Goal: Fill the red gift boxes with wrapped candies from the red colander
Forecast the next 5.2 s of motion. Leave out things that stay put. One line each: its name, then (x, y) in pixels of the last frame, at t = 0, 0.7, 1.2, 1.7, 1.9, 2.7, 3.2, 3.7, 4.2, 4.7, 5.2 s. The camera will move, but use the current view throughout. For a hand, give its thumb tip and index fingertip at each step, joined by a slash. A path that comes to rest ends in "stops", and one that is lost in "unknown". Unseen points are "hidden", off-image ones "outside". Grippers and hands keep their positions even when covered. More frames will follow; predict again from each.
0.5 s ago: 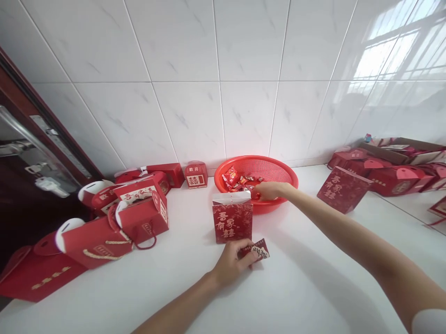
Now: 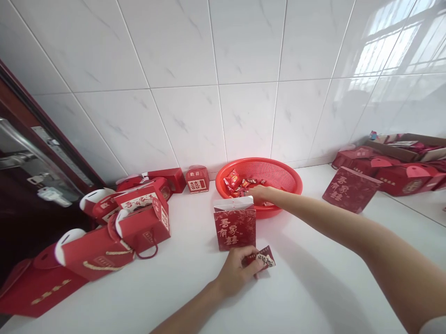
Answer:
red candy packet with rectangular white label: hidden hidden hidden hidden hidden hidden hidden hidden hidden (267, 195) (280, 243)
left hand: (266, 261)/(263, 269) (266, 262)/(264, 269) (265, 259)/(264, 267) (265, 259)/(265, 267) (266, 259)/(264, 267) (265, 260)/(263, 269) (264, 261)/(264, 270) (266, 261)/(266, 270) (268, 261)/(265, 269) (267, 259)/(266, 268) (267, 256)/(267, 251)
right hand: (250, 204)/(249, 206) (250, 190)/(246, 191) (253, 182)/(260, 180) (256, 186)/(248, 182) (258, 184)/(249, 174) (256, 174)/(258, 174) (255, 182)/(257, 179) (252, 186)/(254, 183) (253, 172)/(249, 175) (266, 187)/(257, 178) (272, 233)/(265, 215)

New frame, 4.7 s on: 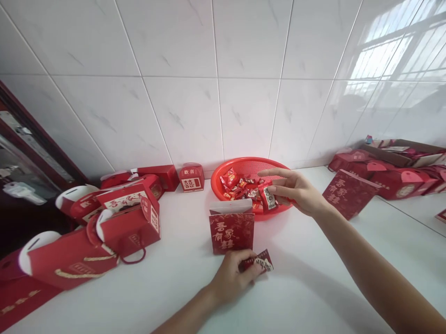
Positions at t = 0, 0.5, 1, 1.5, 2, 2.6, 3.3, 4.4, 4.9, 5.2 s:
red candy packet with rectangular white label: (268, 197) (280, 248) (272, 258) (262, 250) (259, 242) stops
left hand: (264, 264)/(263, 273) (265, 262)/(264, 255) (268, 264)/(266, 270) (257, 248)/(255, 266) (256, 247)/(260, 255) (258, 252)/(261, 248) (263, 263)/(263, 251) (256, 253)/(261, 252) stops
right hand: (267, 189)/(257, 179) (273, 238)/(264, 218) (266, 250)/(253, 230) (261, 255)/(255, 240) (262, 245)/(262, 249) (263, 248)/(264, 251) stops

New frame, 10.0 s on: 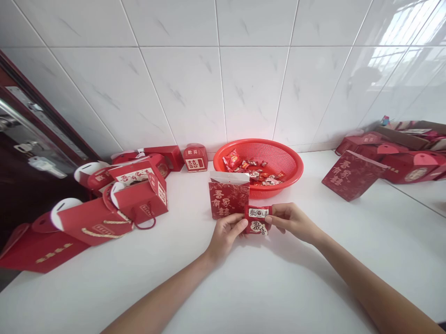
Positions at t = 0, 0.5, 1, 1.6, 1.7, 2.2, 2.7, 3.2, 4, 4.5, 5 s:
dark red candy packet with round white label: (256, 227) (256, 228) (256, 229) (256, 228) (257, 229) (256, 228) (256, 229) (258, 234) (260, 237) stops
red candy packet with rectangular white label: (259, 212) (258, 214) (258, 214) (258, 214) (258, 214) (258, 213) (258, 214) (261, 220) (269, 228) (270, 227) (270, 223)
bright red candy with gold lettering: hidden hidden hidden hidden (287, 227) (280, 201) (280, 202) (267, 212) (262, 221) (262, 225) (261, 224)
left hand: (249, 219)/(255, 218) (249, 219)/(255, 219) (249, 219)/(255, 219) (249, 219)/(255, 219) (249, 218)/(255, 220) (249, 218)/(253, 224) (250, 218)/(253, 225) (253, 223)/(257, 227) (255, 226)/(261, 224) (257, 225)/(261, 227) (255, 225)/(259, 228)
right hand: (263, 218)/(266, 226) (263, 218)/(266, 228) (263, 219)/(266, 228) (264, 218)/(267, 227) (267, 213)/(267, 221) (286, 205)/(277, 199) (281, 201)/(276, 201) (269, 214)/(262, 216) (262, 221)/(257, 221) (261, 225)/(257, 223) (267, 227)/(258, 222)

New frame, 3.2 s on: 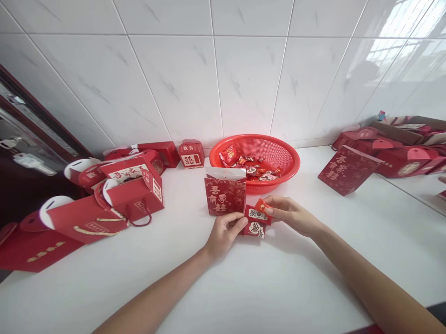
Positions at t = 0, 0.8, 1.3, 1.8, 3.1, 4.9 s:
dark red candy packet with round white label: (254, 229) (256, 232) (258, 234) (257, 234) (257, 244) (258, 245)
red candy packet with rectangular white label: (257, 215) (265, 223) (266, 222) (266, 218) (272, 232) (273, 232)
bright red candy with gold lettering: (263, 207) (258, 216) (258, 220) (257, 220) (263, 234) (263, 233)
left hand: (249, 218)/(253, 222) (251, 221)/(257, 219) (253, 220)/(257, 222) (251, 221)/(256, 223) (257, 230)/(260, 236) (256, 230)/(258, 238)
right hand: (265, 209)/(258, 211) (258, 217)/(254, 216) (257, 220)/(253, 218) (263, 222)/(255, 217) (236, 172)/(236, 171) (244, 180)/(240, 182)

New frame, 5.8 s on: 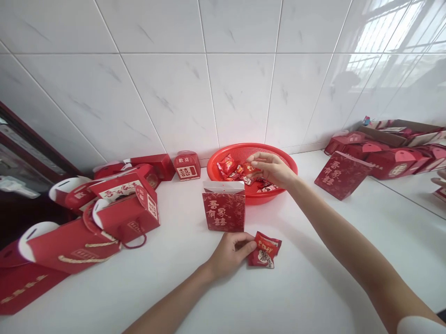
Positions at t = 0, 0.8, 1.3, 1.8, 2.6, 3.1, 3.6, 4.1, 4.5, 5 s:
right hand: (250, 164)/(250, 162) (252, 195)/(249, 195) (229, 184)/(229, 180) (260, 185)/(258, 179) (253, 194)/(255, 188) (259, 195)/(262, 192) (255, 180)/(257, 179) (259, 173)/(254, 172) (262, 194)/(251, 197) (252, 178)/(245, 178)

